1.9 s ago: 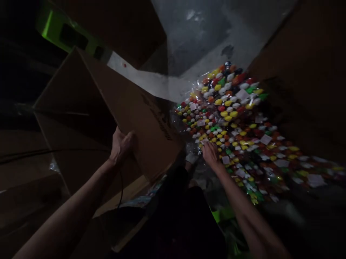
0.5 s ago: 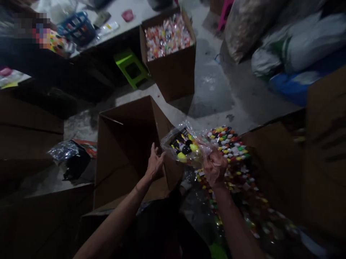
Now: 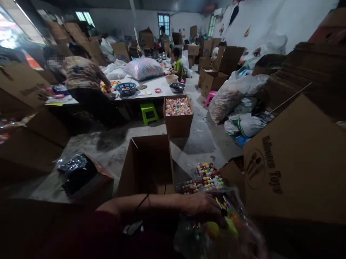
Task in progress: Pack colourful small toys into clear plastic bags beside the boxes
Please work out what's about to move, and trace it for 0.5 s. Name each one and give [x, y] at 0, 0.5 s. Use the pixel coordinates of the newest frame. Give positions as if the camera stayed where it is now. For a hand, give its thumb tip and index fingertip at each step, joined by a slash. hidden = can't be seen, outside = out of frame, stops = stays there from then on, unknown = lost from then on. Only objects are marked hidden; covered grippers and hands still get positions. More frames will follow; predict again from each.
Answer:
clear bag of colourful toys: [216, 223] outside
left hand: [217, 222]/[217, 224] outside

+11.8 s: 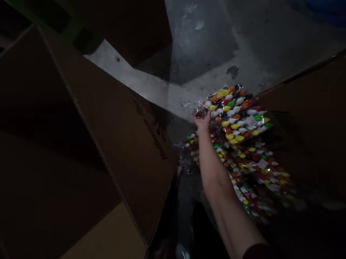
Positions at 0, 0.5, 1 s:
clear bag of colourful toys: [215, 106] [241, 136] hidden

